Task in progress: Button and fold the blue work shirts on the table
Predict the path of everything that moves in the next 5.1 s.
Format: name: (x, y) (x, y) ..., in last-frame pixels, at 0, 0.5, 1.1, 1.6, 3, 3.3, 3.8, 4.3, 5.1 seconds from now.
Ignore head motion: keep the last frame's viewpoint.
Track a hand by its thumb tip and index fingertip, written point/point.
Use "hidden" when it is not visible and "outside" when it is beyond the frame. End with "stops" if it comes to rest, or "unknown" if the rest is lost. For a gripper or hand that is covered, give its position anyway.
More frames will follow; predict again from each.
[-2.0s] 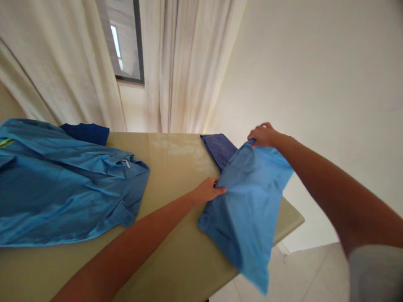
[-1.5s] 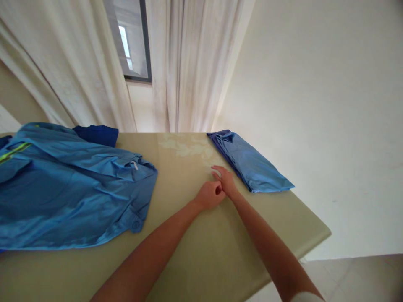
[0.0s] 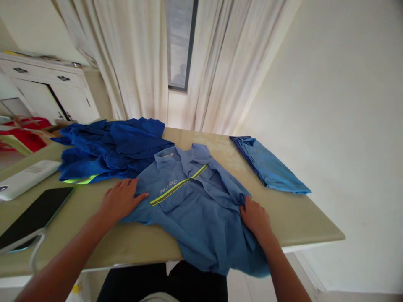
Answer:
light blue work shirt with yellow stripe: (194, 206) (185, 214) (173, 208) (180, 200) (185, 202) (185, 205) (185, 206) (183, 204) (184, 195)
left hand: (146, 192)/(138, 180) (146, 142)/(145, 141) (168, 158)/(167, 153) (175, 153)/(177, 148) (189, 162)/(187, 154) (188, 173)/(186, 165) (186, 172)/(191, 170) (187, 163)/(191, 160) (192, 166)/(192, 169)
right hand: (242, 207)/(241, 205) (218, 174)/(219, 170) (215, 163)/(211, 162) (220, 159)/(224, 155) (217, 161)/(225, 156) (223, 162)/(223, 162) (202, 166)/(204, 165) (188, 181)/(187, 179) (190, 177)/(189, 178)

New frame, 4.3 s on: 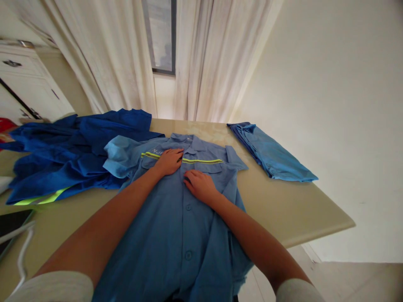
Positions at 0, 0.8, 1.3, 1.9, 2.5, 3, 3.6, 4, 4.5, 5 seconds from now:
light blue work shirt with yellow stripe: (181, 210) (181, 204) (181, 206) (182, 203) (181, 198) (181, 197) (178, 197) (179, 200) (178, 205) (177, 206)
left hand: (182, 159)/(186, 155) (188, 163)/(188, 166) (184, 164)/(185, 156) (188, 163)/(186, 165) (194, 168)/(189, 175) (191, 170)/(192, 174) (190, 192)/(188, 196) (190, 199)/(188, 206) (187, 197)/(189, 197) (189, 200)/(192, 197)
right hand: (184, 181)/(184, 178) (186, 176)/(185, 177) (189, 169)/(189, 159) (191, 188)/(189, 187) (190, 182)/(191, 184) (190, 181)/(193, 183) (191, 218)/(191, 212) (190, 212)/(191, 208) (188, 215)/(187, 211) (187, 217)/(185, 210)

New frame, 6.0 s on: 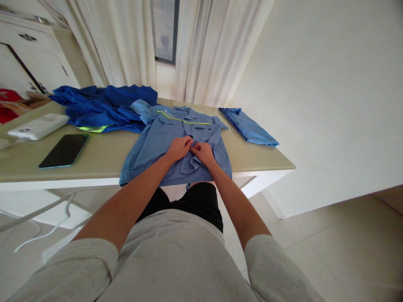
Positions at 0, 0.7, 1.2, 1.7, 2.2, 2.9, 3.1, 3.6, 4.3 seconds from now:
left hand: (192, 141)/(192, 144) (159, 181)/(170, 166) (177, 184)/(182, 174) (191, 160)/(192, 160) stops
right hand: (189, 147)/(192, 151) (207, 183)/(209, 168) (199, 172)/(201, 162) (198, 151)/(197, 154) (197, 152)/(197, 155) (196, 155)/(196, 156) stops

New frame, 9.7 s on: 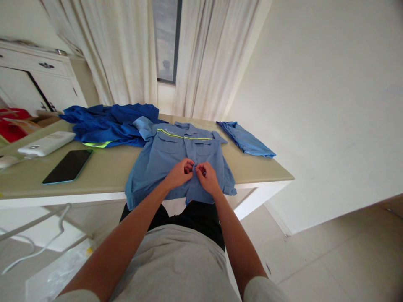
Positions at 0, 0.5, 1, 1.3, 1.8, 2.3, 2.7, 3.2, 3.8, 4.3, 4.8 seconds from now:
left hand: (193, 173)/(194, 165) (197, 169)/(196, 172) (198, 166)/(195, 172) (197, 166)/(195, 173) (196, 165)/(193, 171) (196, 164)/(193, 170) (197, 165)/(195, 170) (197, 171)/(195, 173) (193, 174)/(195, 174) (185, 189)/(185, 174) (190, 161)/(189, 162)
right hand: (197, 169)/(196, 170) (201, 166)/(200, 166) (197, 170)/(196, 168) (198, 170)/(195, 170) (198, 170)/(196, 168) (198, 169)/(196, 168) (200, 167)/(199, 168) (199, 168)/(199, 169) (198, 183)/(197, 174) (190, 165)/(193, 164) (197, 158)/(196, 161)

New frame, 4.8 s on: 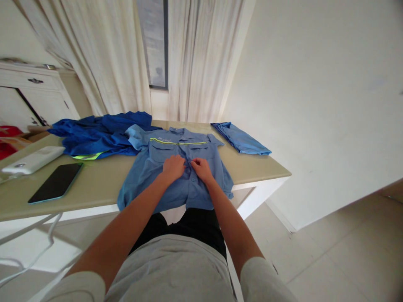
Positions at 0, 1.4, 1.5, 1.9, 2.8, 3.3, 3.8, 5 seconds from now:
left hand: (184, 166)/(184, 167) (187, 165)/(190, 165) (186, 165)/(189, 164) (185, 164)/(188, 163) (185, 164)/(187, 159) (185, 163)/(187, 160) (186, 163)/(186, 160) (187, 164)/(188, 164)

